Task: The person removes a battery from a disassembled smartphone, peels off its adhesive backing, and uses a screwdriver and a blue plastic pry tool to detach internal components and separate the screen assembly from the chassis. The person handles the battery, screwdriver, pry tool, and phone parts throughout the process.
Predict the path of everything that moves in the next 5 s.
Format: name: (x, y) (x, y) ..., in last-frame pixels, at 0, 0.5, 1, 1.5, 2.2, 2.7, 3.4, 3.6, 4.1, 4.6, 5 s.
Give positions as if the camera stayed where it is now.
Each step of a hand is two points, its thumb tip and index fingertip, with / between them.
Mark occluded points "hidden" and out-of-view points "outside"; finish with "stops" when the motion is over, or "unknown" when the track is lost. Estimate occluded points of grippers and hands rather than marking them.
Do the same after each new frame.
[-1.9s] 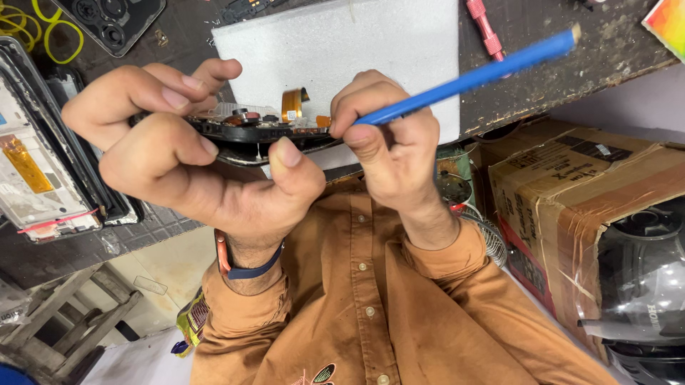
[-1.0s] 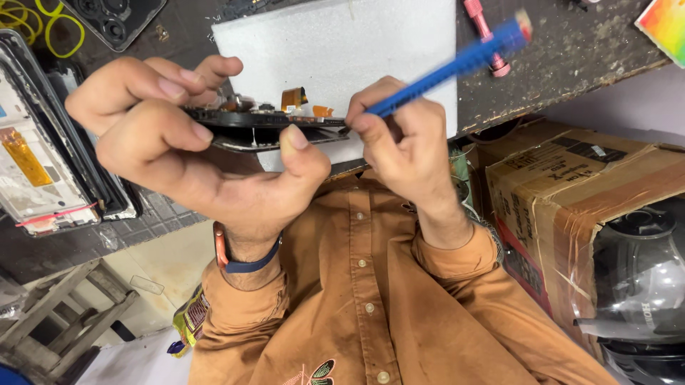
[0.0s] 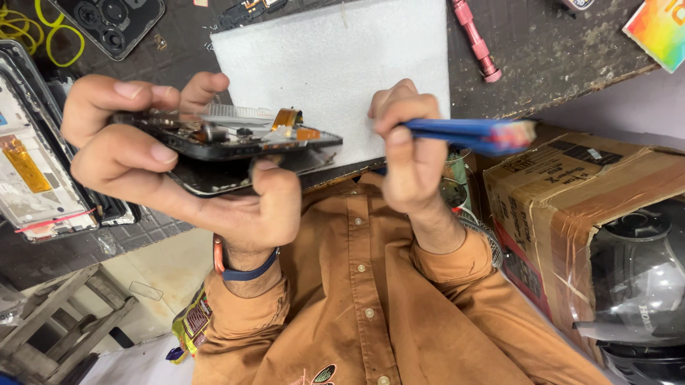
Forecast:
smartphone chassis: (233, 134) (213, 126) (241, 86) (270, 63) (284, 62) (301, 72) (250, 16) outside (312, 22) (306, 78) (273, 86)
phone screen with orange flex cable: (230, 174) (204, 176) (197, 146) (187, 98) (190, 94) (211, 100) (274, 107) (283, 105) (305, 130) (281, 146) (321, 213)
blue plastic pry tool: (466, 133) (328, 149) (345, 121) (373, 109) (400, 97) (424, 103) (424, 101) (439, 86) outside (457, 31) (516, 163)
left hand: (255, 158)/(166, 147) (248, 154)/(163, 135) (213, 151)/(126, 101) (171, 125)/(141, 84) (153, 101)/(165, 67) (174, 93)/(170, 54) (200, 92)/(306, 39) (216, 94)/(300, 47) (262, 87)/(336, 52) (234, 79)/(296, 35) (187, 63)/(291, 22)
right hand: (381, 134)/(380, 117) (326, 149)/(329, 137) (333, 133)/(337, 124) (336, 125)/(351, 123) (343, 123)/(358, 120) (354, 121)/(367, 122) (355, 129)/(360, 119) (338, 134)/(370, 101) (307, 87)/(334, 59) (333, 120)/(330, 100) (446, 227)/(421, 208)

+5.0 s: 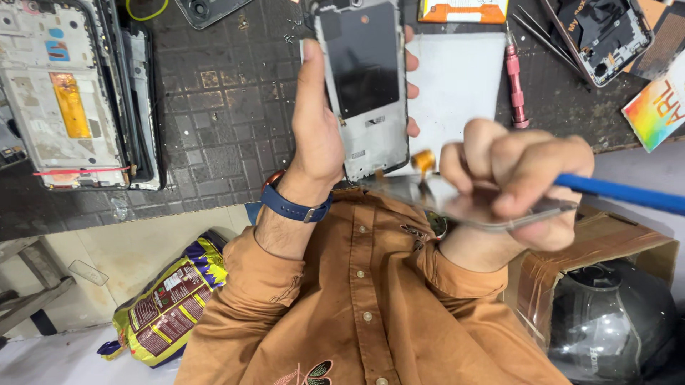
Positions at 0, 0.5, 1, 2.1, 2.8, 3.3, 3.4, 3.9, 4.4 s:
smartphone chassis: (364, 86) (356, 81) (368, 81) (386, 76) (393, 76) (394, 82) (393, 80) (385, 79) (386, 85)
phone screen with orange flex cable: (466, 201) (560, 295) (531, 208) (679, 141) outside outside stops
blue plastic pry tool: (621, 192) (641, 244) (658, 287) (601, 221) outside outside outside outside (652, 113)
left hand: (299, 45)/(395, 35) (288, 40)/(388, 27) (311, 35)/(402, 26) (324, 21)/(424, 25) (334, 20)/(428, 24) (335, 29)/(428, 31) (334, 27)/(426, 30) (320, 25)/(416, 26) (324, 32)/(425, 32)
right hand: (537, 237)/(513, 218) outside/(647, 283) (557, 239)/(571, 216) (652, 172)/(657, 189) outside outside outside outside (625, 120)/(659, 102)

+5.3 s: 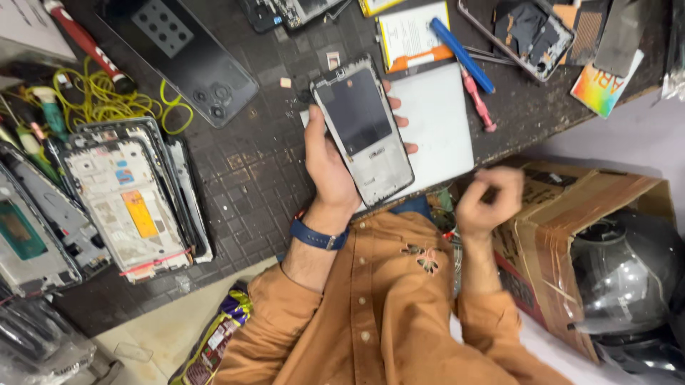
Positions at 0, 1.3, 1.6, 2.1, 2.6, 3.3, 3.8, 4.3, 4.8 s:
smartphone chassis: (363, 130) (391, 68) (390, 104) (383, 144) (378, 147) (380, 136) (373, 146) (379, 152) (414, 178)
left hand: (310, 108)/(377, 82) (341, 36)/(414, 21) (339, 74)/(411, 60) (333, 121)/(405, 102) (328, 126)/(396, 101) (348, 141)/(398, 116) (322, 131)/(390, 104) (325, 134)/(400, 106) (366, 178)/(421, 145)
right hand: (486, 176)/(483, 176) (418, 184)/(428, 192) (440, 166)/(448, 179) (456, 201)/(466, 214) (422, 186)/(430, 173) (384, 184)/(388, 179) (440, 195)/(436, 193) (540, 141)/(553, 134) (431, 199)/(458, 150)

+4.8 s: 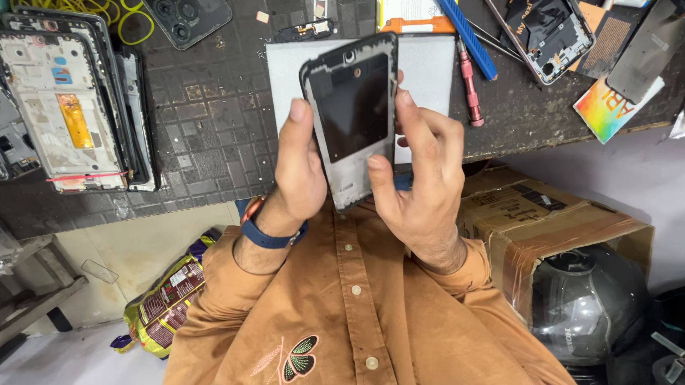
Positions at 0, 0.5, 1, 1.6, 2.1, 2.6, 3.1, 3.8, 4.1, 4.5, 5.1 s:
smartphone chassis: (353, 118) (350, 123) (364, 117) (346, 110) (355, 112) (363, 129) (471, 110) (419, 121) (401, 135) (405, 133) (402, 124)
left hand: (295, 101)/(371, 85) (301, 127)/(373, 100) (311, 152)/(320, 118) (314, 151)/(275, 111) (325, 144)/(285, 93) (294, 143)/(266, 93) (301, 137)/(294, 117) (326, 126)/(322, 90) (343, 112)/(347, 97) (342, 111)/(350, 100) (340, 131)/(330, 103)
right hand: (369, 149)/(405, 94) (374, 152)/(392, 99) (412, 112)/(414, 90) (372, 88)/(360, 79) (363, 172)/(385, 91) (365, 161)/(405, 103) (526, 144)/(423, 119) (489, 135)/(392, 136) (473, 143)/(380, 147) (475, 143)/(380, 144) (475, 140)/(396, 125)

